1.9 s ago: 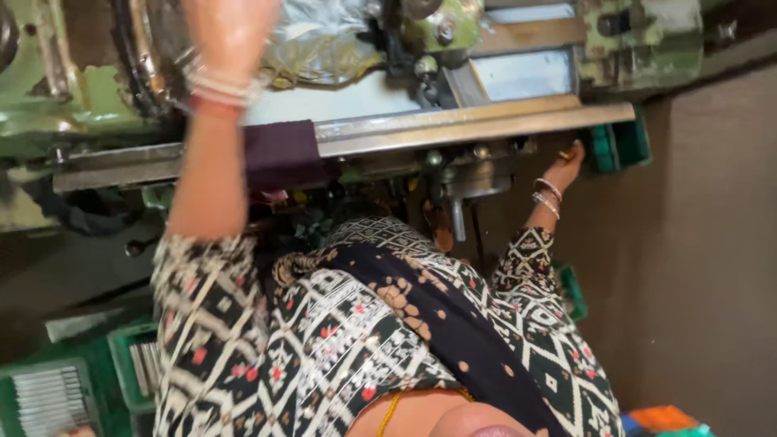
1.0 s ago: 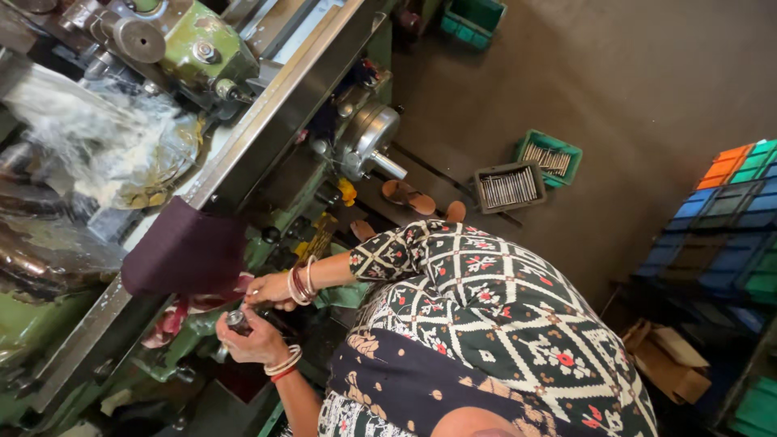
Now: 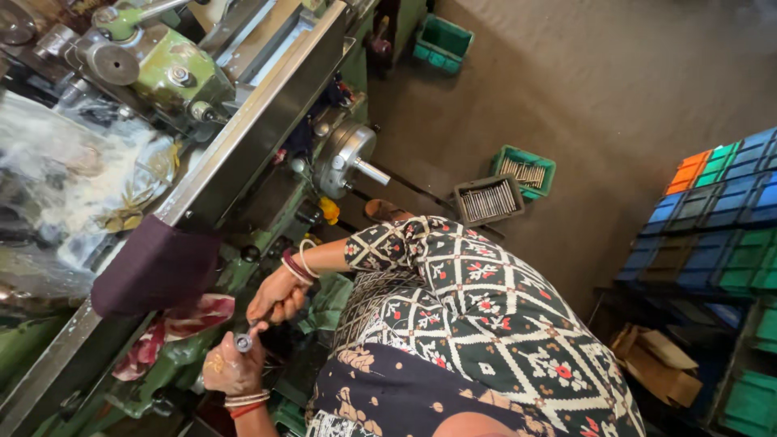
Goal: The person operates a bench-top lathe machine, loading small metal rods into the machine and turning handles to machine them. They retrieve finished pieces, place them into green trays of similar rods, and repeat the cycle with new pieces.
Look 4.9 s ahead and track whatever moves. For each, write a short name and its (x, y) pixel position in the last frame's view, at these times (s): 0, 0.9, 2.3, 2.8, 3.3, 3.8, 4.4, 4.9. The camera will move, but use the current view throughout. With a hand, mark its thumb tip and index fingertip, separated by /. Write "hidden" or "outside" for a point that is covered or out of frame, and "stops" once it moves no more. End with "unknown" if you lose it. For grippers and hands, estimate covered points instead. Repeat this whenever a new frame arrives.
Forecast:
small metal ring clamp: (243, 342) (223, 339) (229, 303) (254, 257) (259, 229) (242, 244) (263, 273) (220, 355)
small metal key wrench: (256, 325) (237, 327) hidden (268, 255) (274, 227) hidden hidden (236, 343)
metal rod: (243, 344) (221, 341) hidden hidden hidden hidden hidden hidden
left hand: (250, 321)/(225, 331) (237, 314)/(210, 326) (274, 363)/(254, 368) unknown
right hand: (243, 324)/(258, 335) (222, 321)/(224, 330) (235, 292)/(239, 294) (259, 249)/(271, 253) (269, 219)/(277, 225) (251, 235)/(262, 238) (271, 265)/(279, 266) (217, 335)/(229, 343)

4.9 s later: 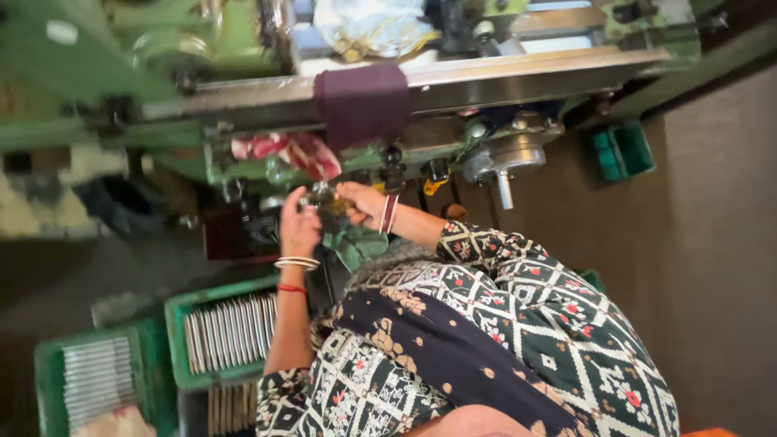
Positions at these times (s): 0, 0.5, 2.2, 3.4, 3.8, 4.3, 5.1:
small metal ring clamp: (318, 194) (329, 177) hidden hidden hidden hidden hidden
small metal key wrench: (339, 198) (353, 183) outside hidden hidden hidden outside
metal rod: (305, 204) (337, 214) hidden outside outside outside outside
left hand: (309, 207)/(302, 189) (344, 180)/(342, 167) outside outside outside unknown
right hand: (334, 180)/(334, 193) (356, 172)/(353, 185) outside outside outside outside outside

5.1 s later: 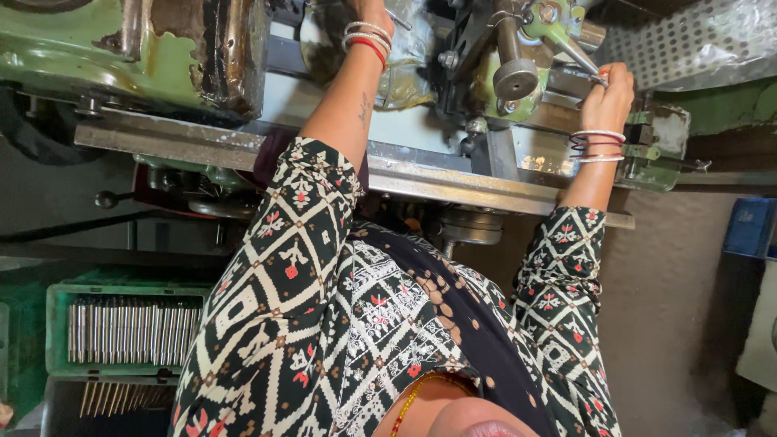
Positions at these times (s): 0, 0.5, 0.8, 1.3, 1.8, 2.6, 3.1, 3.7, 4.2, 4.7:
small metal ring clamp: hidden hidden hidden hidden hidden hidden (276, 185) (260, 188) (318, 125) (372, 137)
small metal key wrench: (599, 80) (603, 77) (601, 91) (598, 114) hidden hidden hidden hidden (329, 134) (379, 149)
steel lever with black knob: (575, 52) (576, 53) (561, 76) (568, 58) (576, 39) stops
metal rod: (395, 17) hidden hidden hidden outside hidden hidden hidden hidden hidden
metal rod: hidden hidden hidden hidden hidden (198, 173) (249, 208) (245, 216) hidden hidden
right hand: (606, 79)/(602, 68) (604, 77)/(596, 76) (568, 106)/(575, 94) (604, 102)/(611, 91) (566, 203)/(582, 200) (328, 200)/(331, 198) (284, 172)/(286, 181) (267, 179)/(267, 185) (323, 124)/(321, 127) (375, 136)/(374, 144)

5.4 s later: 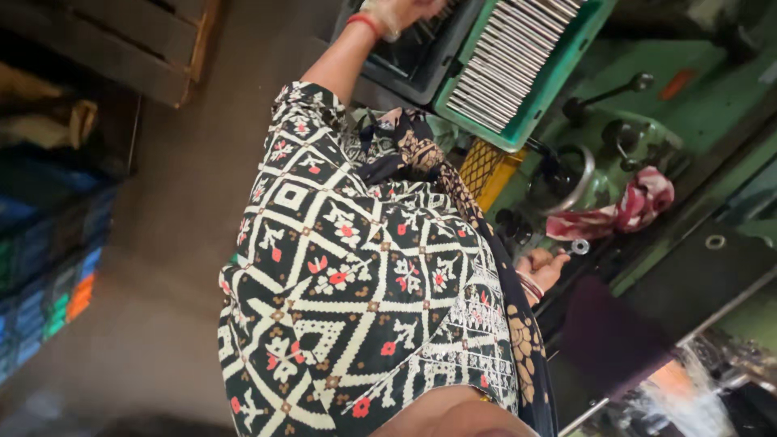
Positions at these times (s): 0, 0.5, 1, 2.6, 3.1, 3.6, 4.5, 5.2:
small metal ring clamp: (580, 246) (593, 145) (589, 198) (594, 167) (649, 376) (682, 401) (723, 432) (724, 431)
small metal key wrench: (565, 251) hidden hidden (551, 387) outside outside hidden hidden
metal rod: hidden (562, 153) (544, 209) (593, 166) (649, 375) hidden hidden hidden
left hand: (442, 18)/(436, 20) (580, 158)/(600, 138) (600, 216)/(607, 210) (603, 188)/(598, 167) (651, 397)/(663, 381) outside outside/(724, 419) outside/(724, 418)
right hand: (579, 250)/(567, 243) (589, 155)/(576, 156) (606, 230)/(588, 228) (555, 384)/(548, 374) outside outside outside outside

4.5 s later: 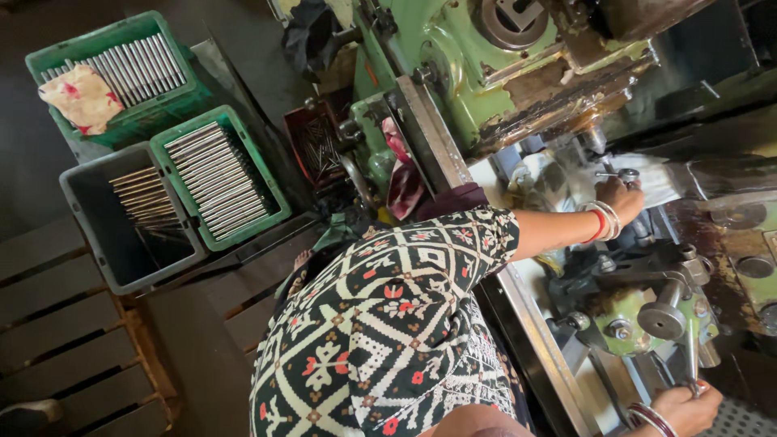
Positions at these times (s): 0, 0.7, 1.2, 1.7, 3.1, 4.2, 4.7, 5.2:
small metal key wrench: hidden hidden hidden hidden hidden (681, 393) (671, 420) outside
steel lever with black knob: (692, 352) (689, 353) (679, 350) (650, 332) (667, 352) (673, 358) (647, 353) (652, 342)
metal rod: hidden hidden hidden (596, 192) (614, 202) hidden hidden hidden
left hand: (649, 162)/(622, 169) (649, 160)/(621, 169) (637, 177)/(624, 182) (612, 151)/(589, 168) (656, 172)/(630, 189) unknown
right hand: (696, 389)/(696, 382) (702, 383)/(695, 383) (692, 383)/(686, 377) (660, 369)/(667, 363) (670, 382)/(672, 375) (690, 392)/(690, 386) (652, 385)/(660, 382) outside

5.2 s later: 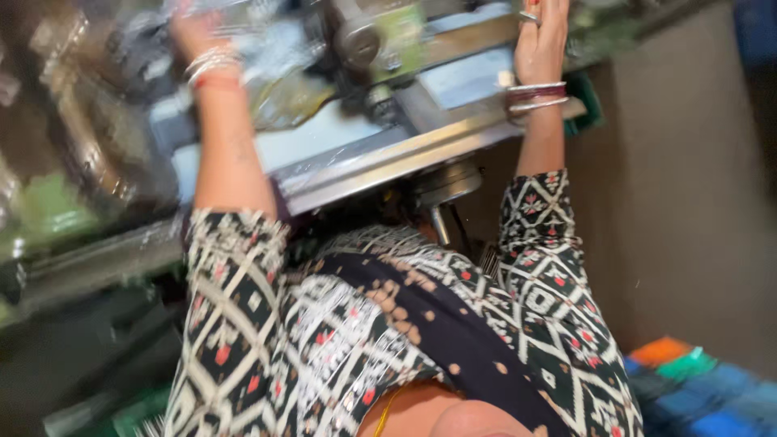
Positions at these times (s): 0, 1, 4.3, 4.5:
small metal key wrench: (529, 17) hidden (296, 199) (302, 206)
right hand: (532, 2)/outside (419, 190)/(420, 184) (289, 189)/(289, 201) (294, 193)/(295, 205)

